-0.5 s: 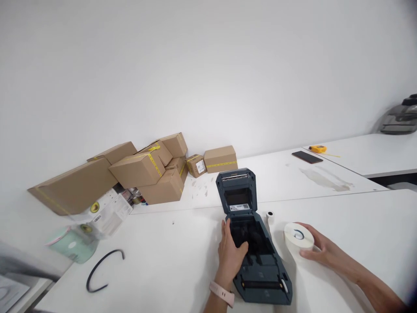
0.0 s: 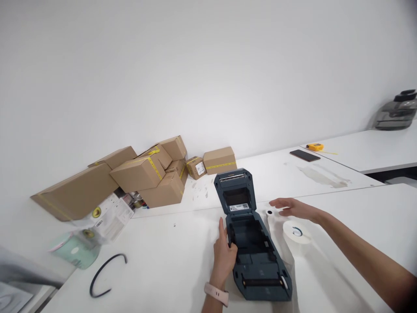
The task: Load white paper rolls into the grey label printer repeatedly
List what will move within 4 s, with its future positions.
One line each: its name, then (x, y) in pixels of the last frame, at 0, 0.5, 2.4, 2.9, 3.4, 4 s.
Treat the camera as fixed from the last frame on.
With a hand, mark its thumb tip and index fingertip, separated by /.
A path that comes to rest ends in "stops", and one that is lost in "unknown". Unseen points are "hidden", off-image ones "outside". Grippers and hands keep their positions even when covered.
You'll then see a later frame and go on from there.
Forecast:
small white paper roll: (270, 217) (276, 201) hidden hidden (249, 238) (250, 245)
left hand: (237, 245)/(220, 218) (234, 243)/(221, 224) (238, 241)/(227, 228) (236, 241)/(227, 230) (249, 256)/(247, 247) (261, 296)/(269, 295)
right hand: (278, 213)/(269, 206) (277, 192)/(262, 195) unknown

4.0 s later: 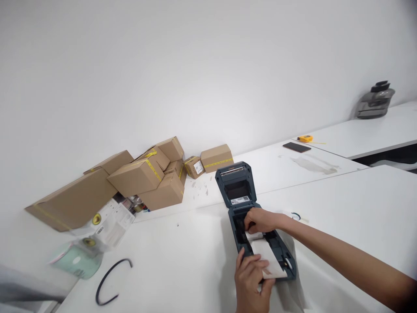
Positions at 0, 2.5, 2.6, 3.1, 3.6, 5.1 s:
grey label printer: (251, 223) (258, 236) (257, 237) (258, 238) (259, 237) (253, 225)
left hand: (269, 278)/(276, 276) (259, 240)/(232, 222) stops
right hand: (252, 232)/(248, 235) (290, 270)/(276, 246) (290, 268)/(276, 245) (289, 269)/(277, 251) (293, 272)/(283, 245) (255, 229)/(251, 234)

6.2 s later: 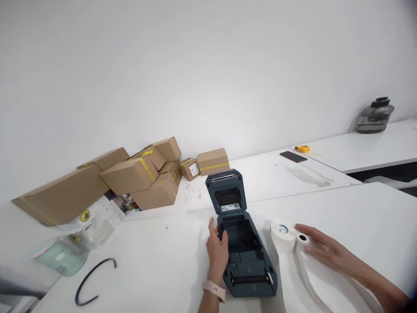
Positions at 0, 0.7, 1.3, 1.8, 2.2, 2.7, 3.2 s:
grey label printer: (239, 235) (239, 232) (238, 233) (238, 232) (237, 231) (239, 242) (242, 249)
large white paper roll: (283, 236) (256, 234) (235, 232) (235, 235) (237, 235) (237, 235) hidden
left hand: (224, 230)/(213, 218) (224, 231)/(225, 224) (217, 225)/(225, 228) (229, 233)/(223, 226) (229, 234)/(224, 226) (220, 236)/(215, 227) (226, 264)/(213, 250)

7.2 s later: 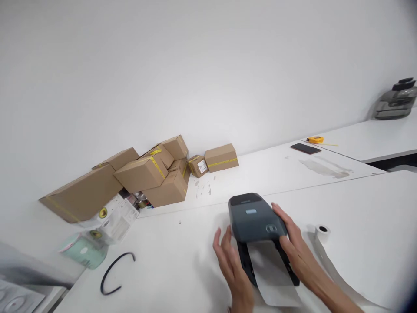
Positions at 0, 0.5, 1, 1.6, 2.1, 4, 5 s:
grey label printer: (259, 235) (254, 223) stops
large white paper roll: hidden (255, 229) (252, 230) (272, 224) (287, 220) stops
small white paper roll: (322, 234) (322, 234) (322, 234) (322, 234) (322, 234) hidden (258, 235)
left hand: (225, 244)/(220, 230) (238, 218)/(234, 212) (237, 219)/(226, 205) (236, 219)/(226, 207) (236, 218)/(228, 207) (238, 220)/(232, 211) (270, 278)/(278, 284)
right hand: (278, 233)/(274, 209) (253, 175)/(253, 163) (254, 243)/(243, 223) (288, 240)/(261, 219) (300, 233)/(276, 214) unknown

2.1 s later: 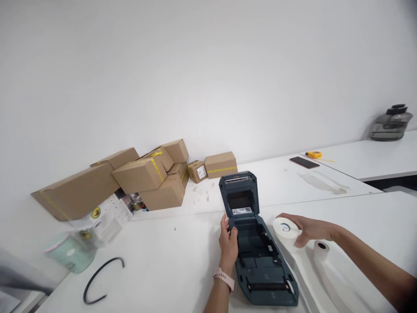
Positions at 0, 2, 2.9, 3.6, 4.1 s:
grey label printer: (253, 238) (252, 237) (252, 237) (259, 238) (258, 252)
small white paper roll: (321, 250) hidden (256, 247) (259, 247) hidden
left hand: (233, 227)/(226, 215) (237, 230)/(231, 219) (268, 294)/(275, 301) unknown

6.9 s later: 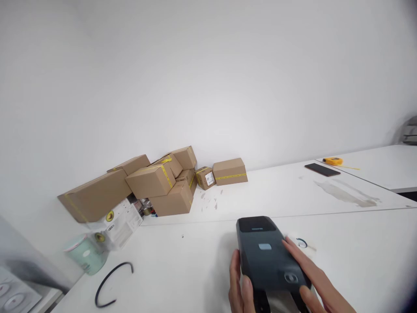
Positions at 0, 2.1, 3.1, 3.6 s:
grey label printer: (267, 257) (266, 253) (264, 253) (264, 249)
large white paper roll: (302, 246) (302, 246) (285, 238) (261, 254)
left hand: (234, 265)/(230, 247) (245, 241)/(242, 229) (244, 242)/(247, 236) (243, 241)/(247, 239)

